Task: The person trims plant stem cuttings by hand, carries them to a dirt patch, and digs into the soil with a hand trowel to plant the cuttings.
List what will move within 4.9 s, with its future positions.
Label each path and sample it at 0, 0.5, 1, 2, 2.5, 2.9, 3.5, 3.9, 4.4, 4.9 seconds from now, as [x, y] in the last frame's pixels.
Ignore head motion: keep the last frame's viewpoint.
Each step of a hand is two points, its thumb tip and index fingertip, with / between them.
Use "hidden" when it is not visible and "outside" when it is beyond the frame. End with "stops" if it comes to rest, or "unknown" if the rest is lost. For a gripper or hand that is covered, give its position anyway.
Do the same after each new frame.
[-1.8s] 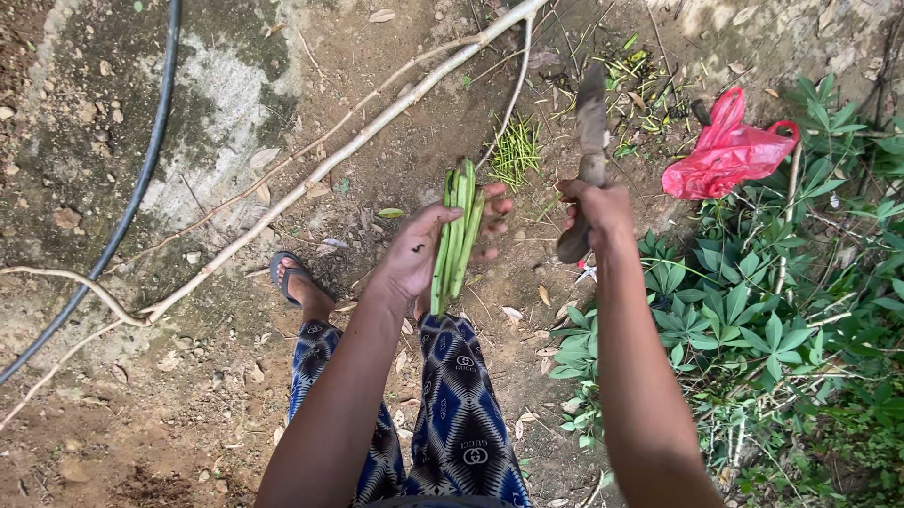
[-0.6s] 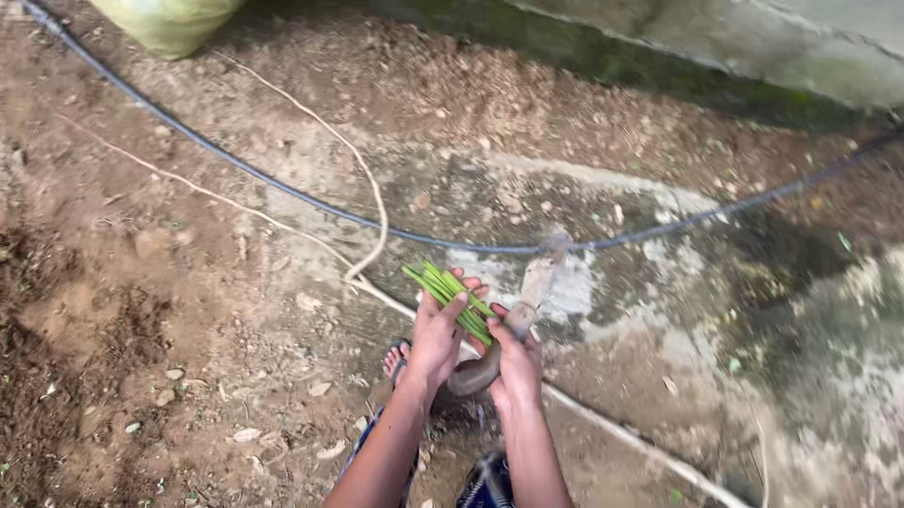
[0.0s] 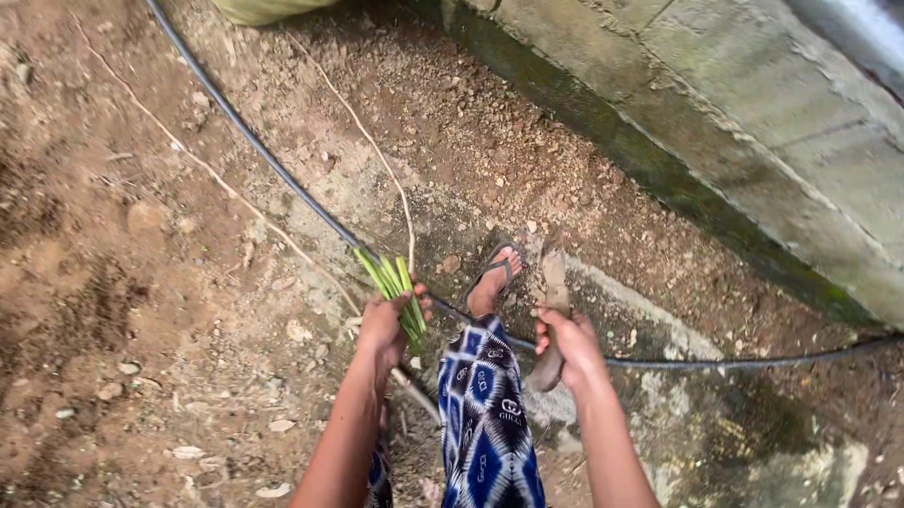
large knife with wooden handle: [554, 317] [549, 159] [510, 113] [501, 73] [492, 60] [457, 91] [453, 85] [481, 59] [456, 76] [523, 69]
bunch of green stem cuttings: [395, 294] [468, 151] [471, 105] [452, 118] [452, 118] [452, 118] [452, 118] [452, 118] [452, 118] [452, 110]
single green stem cutting: hidden hidden hidden [460, 70] [429, 60] [423, 57] [421, 60] [413, 42] [441, 14] [472, 98]
left hand: [406, 290]/[412, 275] [475, 154]/[476, 159] [473, 114]/[468, 115] [453, 74]/[453, 81] [431, 70]/[431, 72] [426, 61]/[422, 60] [421, 58]/[420, 54] [418, 50]/[416, 50] [443, 19]/[440, 19] [463, 104]/[461, 103]
right hand: [544, 308]/[542, 311] [547, 170]/[551, 158] [510, 119]/[514, 112] [505, 81]/[508, 73] [510, 76]/[506, 67] [459, 103]/[462, 97] [459, 89]/[451, 75] [490, 72]/[482, 62] [459, 89]/[464, 78] [524, 80]/[532, 72]

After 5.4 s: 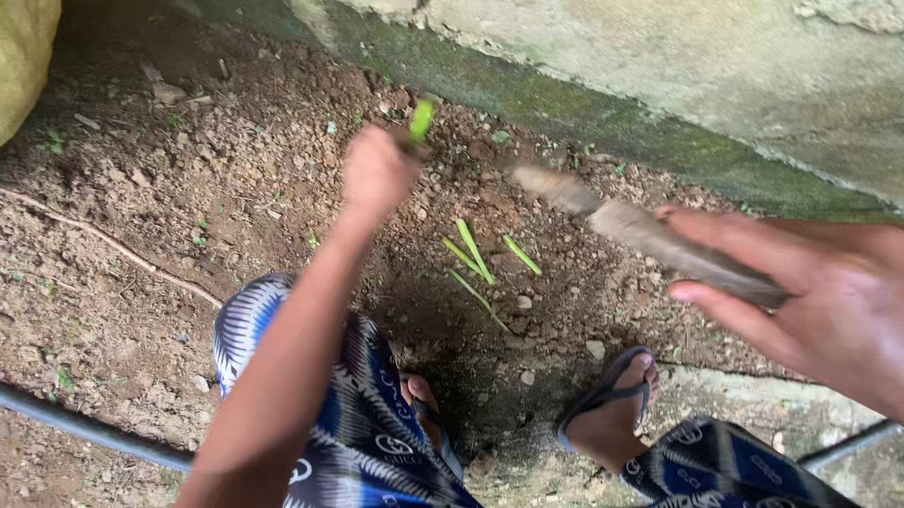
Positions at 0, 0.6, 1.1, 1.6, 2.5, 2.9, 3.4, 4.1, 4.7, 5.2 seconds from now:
large knife with wooden handle: [629, 226] [418, 194] [403, 217] [436, 251] [438, 230] [752, 327] outside hidden hidden hidden
single green stem cutting: [420, 130] [392, 98] [358, 107] [333, 97] [402, 135] [620, 179] [677, 334] outside outside outside
left hand: [414, 148]/[409, 154] [402, 112]/[397, 96] [362, 109]/[361, 94] [340, 114]/[341, 100] [409, 144]/[401, 138] [620, 193]/[614, 184] [678, 350]/[668, 347] outside outside outside
right hand: [674, 287]/[662, 228] [457, 221]/[472, 193] [443, 255]/[450, 225] [531, 302]/[541, 263] [446, 267]/[480, 281] [627, 347]/[631, 349] [674, 416]/[723, 445] outside unknown

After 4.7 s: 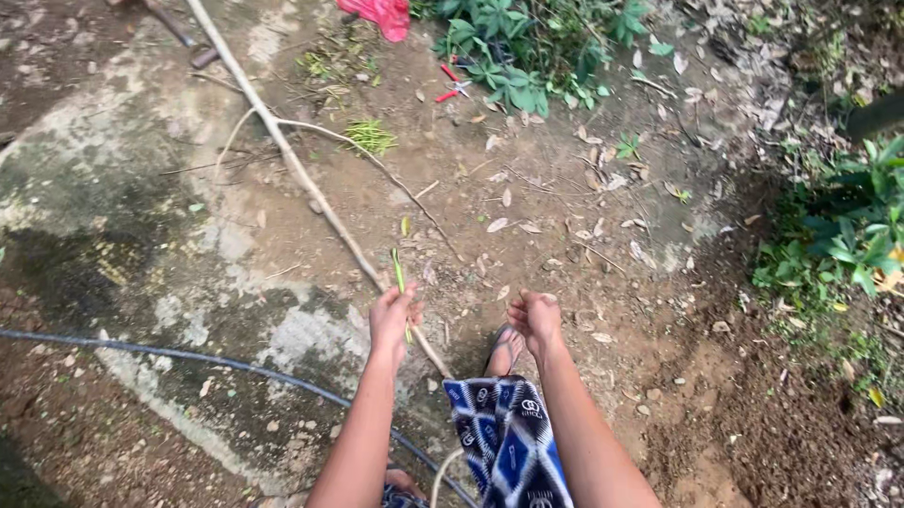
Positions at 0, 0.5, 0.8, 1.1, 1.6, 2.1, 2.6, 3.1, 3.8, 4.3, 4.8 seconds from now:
single green stem cutting: [403, 294] [498, 155] [473, 89] [454, 41] [432, 53] [434, 81] [431, 14] outside [495, 108] [601, 288] [560, 433]
hand trowel with red and black handle: [477, 59] [477, 59] [477, 59] [477, 59] [477, 59] [463, 67] outside outside [500, 63] [547, 222] [499, 375]
left hand: [411, 293]/[413, 299] [506, 151]/[506, 149] [479, 86]/[480, 86] [458, 38]/[458, 38] [440, 53]/[439, 55] [441, 80]/[440, 82] [440, 13]/[440, 13] outside [490, 79]/[482, 94] [602, 281]/[588, 281] [557, 435]/[550, 436]
right hand: [526, 297]/[522, 300] [599, 166]/[596, 171] [573, 71]/[570, 75] [527, 38]/[525, 41] [461, 65]/[459, 64] [457, 72]/[458, 64] outside outside [514, 60]/[511, 71] [529, 209]/[537, 220] [487, 365]/[506, 359]

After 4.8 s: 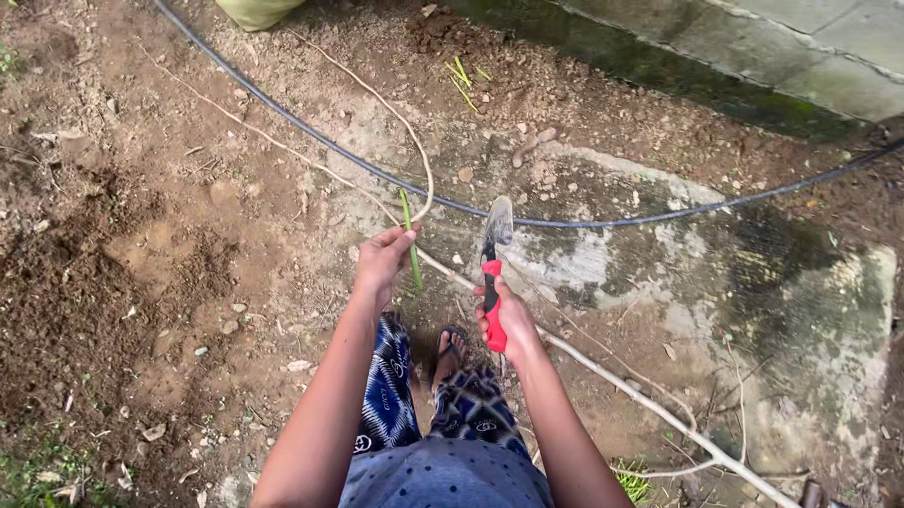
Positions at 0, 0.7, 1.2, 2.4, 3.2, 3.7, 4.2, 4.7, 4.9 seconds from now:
bunch of green stem cuttings: [463, 79] [463, 79] [463, 79] [456, 71] [474, 95] [483, 92] [513, 98] [522, 102] [522, 102]
single green stem cutting: [410, 237] [375, 47] [426, 49] hidden hidden hidden hidden hidden hidden
hand trowel with red and black handle: [493, 271] [486, 95] [496, 80] [534, 69] [539, 59] [545, 58] [547, 38] [465, 70] [435, 72]
left hand: [413, 234]/[419, 231] [376, 47]/[378, 50] [427, 43]/[431, 43] [469, 65]/[456, 61] [477, 81]/[473, 78] [479, 78]/[480, 77] [510, 89]/[504, 90] [410, 51]/[410, 51] [388, 45]/[388, 47]
right hand: [501, 278]/[478, 292] [474, 71]/[463, 87] [493, 57]/[489, 63] [537, 53]/[542, 60] [545, 47]/[546, 51] [544, 50]/[548, 51] [545, 35]/[553, 35] [470, 47]/[467, 58] [438, 46]/[435, 55]

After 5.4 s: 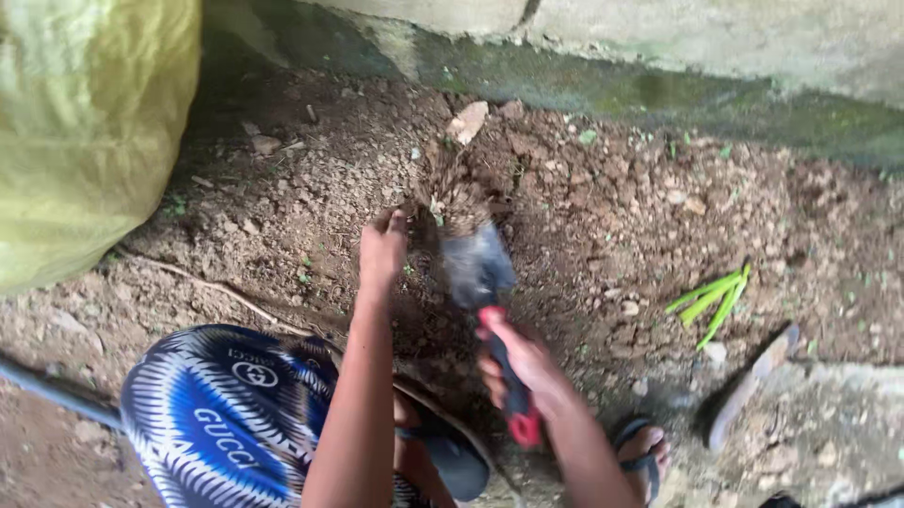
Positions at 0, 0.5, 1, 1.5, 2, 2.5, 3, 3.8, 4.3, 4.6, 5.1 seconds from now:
hand trowel with red and black handle: [492, 317] [549, 337] [521, 308] [532, 301] [551, 323] [571, 382] [520, 287] [535, 254] [579, 292] [581, 262] [590, 264]
left hand: [397, 216]/[394, 212] [497, 220]/[473, 207] [515, 224]/[465, 187] [505, 205]/[454, 180] [469, 226]/[437, 193] [484, 207]/[439, 187] [486, 215]/[440, 207] [517, 156]/[463, 114] [485, 174]/[481, 153] [518, 171]/[467, 135] [505, 159]/[472, 136]
right hand: [501, 322]/[485, 346] [545, 330]/[528, 348] [521, 299]/[509, 325] [517, 325]/[534, 316] [536, 319]/[542, 320] [548, 398]/[553, 386] [497, 289]/[501, 295] [515, 268]/[526, 281] [565, 314]/[574, 295] [557, 262]/[569, 277] [598, 283]/[600, 265]

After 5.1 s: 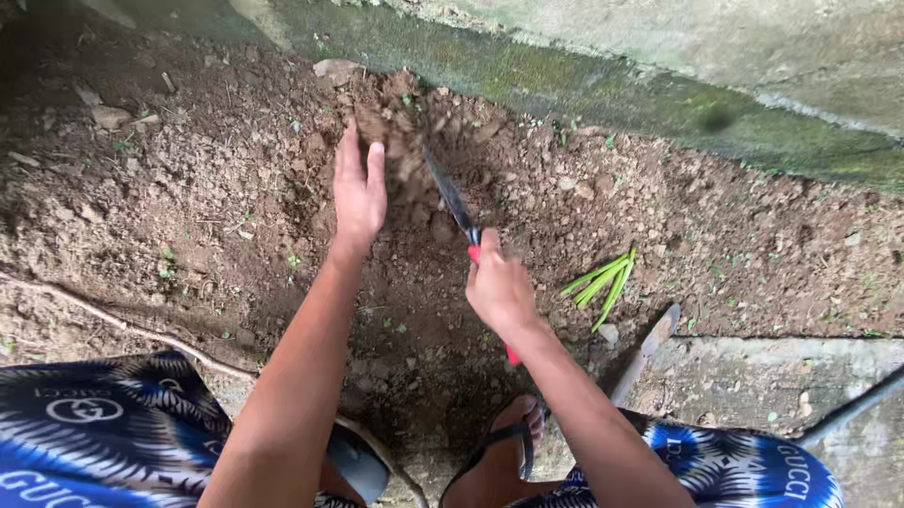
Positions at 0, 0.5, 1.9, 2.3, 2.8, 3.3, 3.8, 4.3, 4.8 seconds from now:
hand trowel with red and black handle: [475, 248] [482, 301] [429, 367] [420, 306] [389, 359] [382, 328] [347, 351] [323, 357] [398, 341]
left hand: [380, 138]/[349, 114] [429, 206]/[328, 175] [376, 320]/[378, 333] [351, 265]/[336, 282] [326, 335]/[324, 345] [307, 290]/[302, 287] [284, 329]/[288, 336] [253, 321]/[251, 327] [327, 304]/[329, 304]
right hand: [482, 267]/[486, 250] [462, 301]/[473, 315] [415, 366]/[420, 383] [414, 294]/[422, 325] [376, 367]/[380, 371] [380, 332]/[373, 334] [332, 359]/[355, 379] [314, 351]/[331, 369] [388, 343]/[389, 370]

